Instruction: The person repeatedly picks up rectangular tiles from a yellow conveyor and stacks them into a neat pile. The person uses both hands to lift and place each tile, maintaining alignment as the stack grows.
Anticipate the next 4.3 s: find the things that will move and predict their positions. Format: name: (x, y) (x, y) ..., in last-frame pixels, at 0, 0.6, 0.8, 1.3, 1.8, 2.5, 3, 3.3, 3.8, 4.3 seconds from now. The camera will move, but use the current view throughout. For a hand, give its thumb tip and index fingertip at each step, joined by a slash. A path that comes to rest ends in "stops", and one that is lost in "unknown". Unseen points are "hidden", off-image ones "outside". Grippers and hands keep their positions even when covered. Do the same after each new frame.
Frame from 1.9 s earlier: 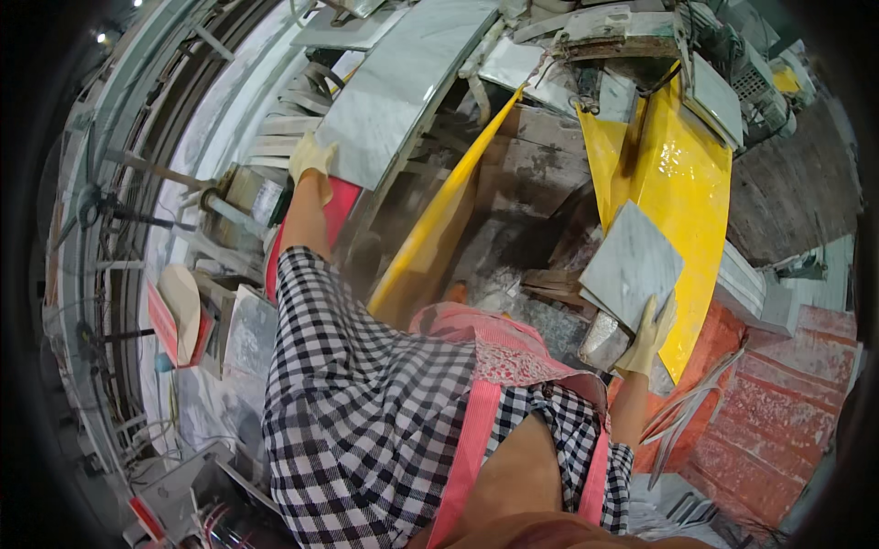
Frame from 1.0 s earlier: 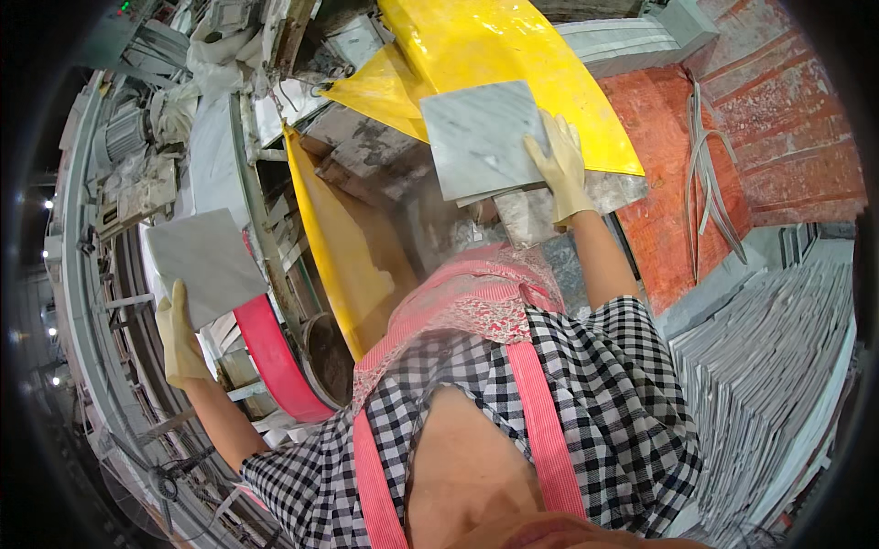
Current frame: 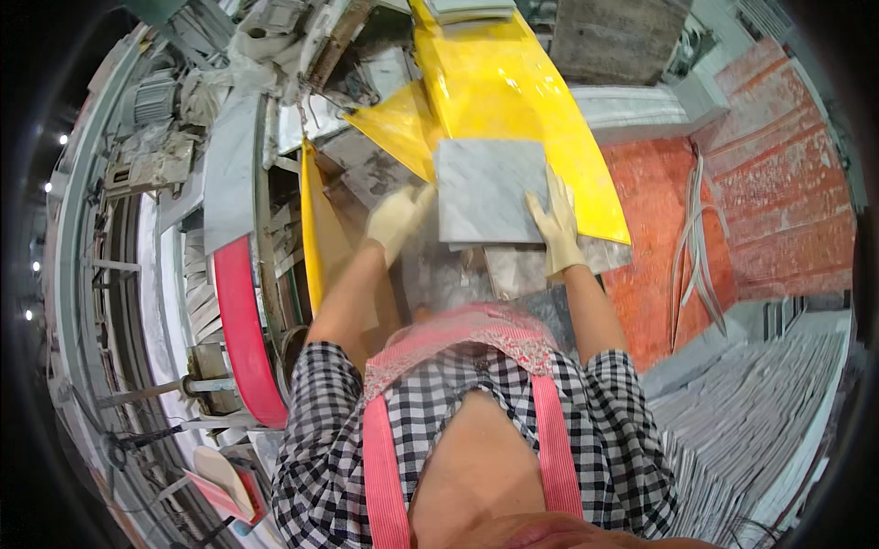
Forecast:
left hand: (431, 186)/(422, 208) (468, 204)/(458, 208) (465, 205)/(467, 208) (468, 203)/(462, 211) (465, 203)/(462, 206) (465, 202)/(468, 210) (441, 198)/(440, 192) (276, 224)/(261, 218) (266, 254)/(249, 253) (264, 255)/(249, 252)
right hand: (522, 195)/(546, 165) (532, 194)/(554, 164) (533, 193)/(554, 163) (538, 195)/(561, 170) (536, 195)/(559, 170) (540, 191)/(563, 167) (550, 182)/(565, 163) (560, 179)/(575, 158) (558, 188)/(574, 166) (551, 193)/(568, 170)

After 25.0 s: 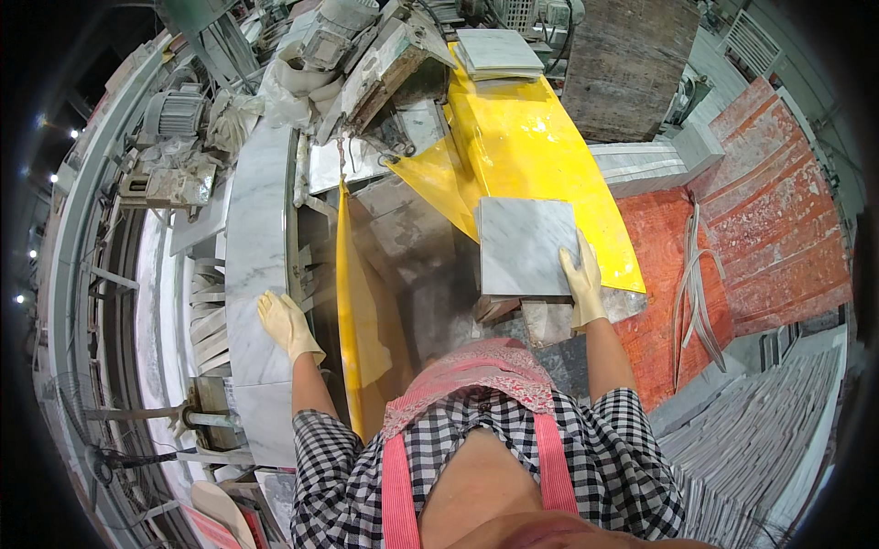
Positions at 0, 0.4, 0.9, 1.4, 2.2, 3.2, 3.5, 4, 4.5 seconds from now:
grey marble tile: (266, 425) (266, 425) (266, 425) (266, 425) (266, 425) (284, 448) (290, 451) (305, 463) (477, 256)
left hand: (282, 296)/(267, 293) (282, 296)/(267, 293) (282, 296)/(268, 293) (282, 296)/(268, 293) (282, 296)/(267, 293) (274, 451)/(266, 458) (290, 478)/(288, 479) (278, 503)/(280, 491) (414, 268)/(420, 270)
right hand: (560, 252)/(578, 231) (561, 251)/(579, 230) (560, 251)/(578, 230) (560, 252)/(578, 230) (561, 251)/(579, 230) (569, 243)/(583, 227) (569, 248)/(578, 230) (557, 249)/(576, 228) (574, 234)/(570, 223)

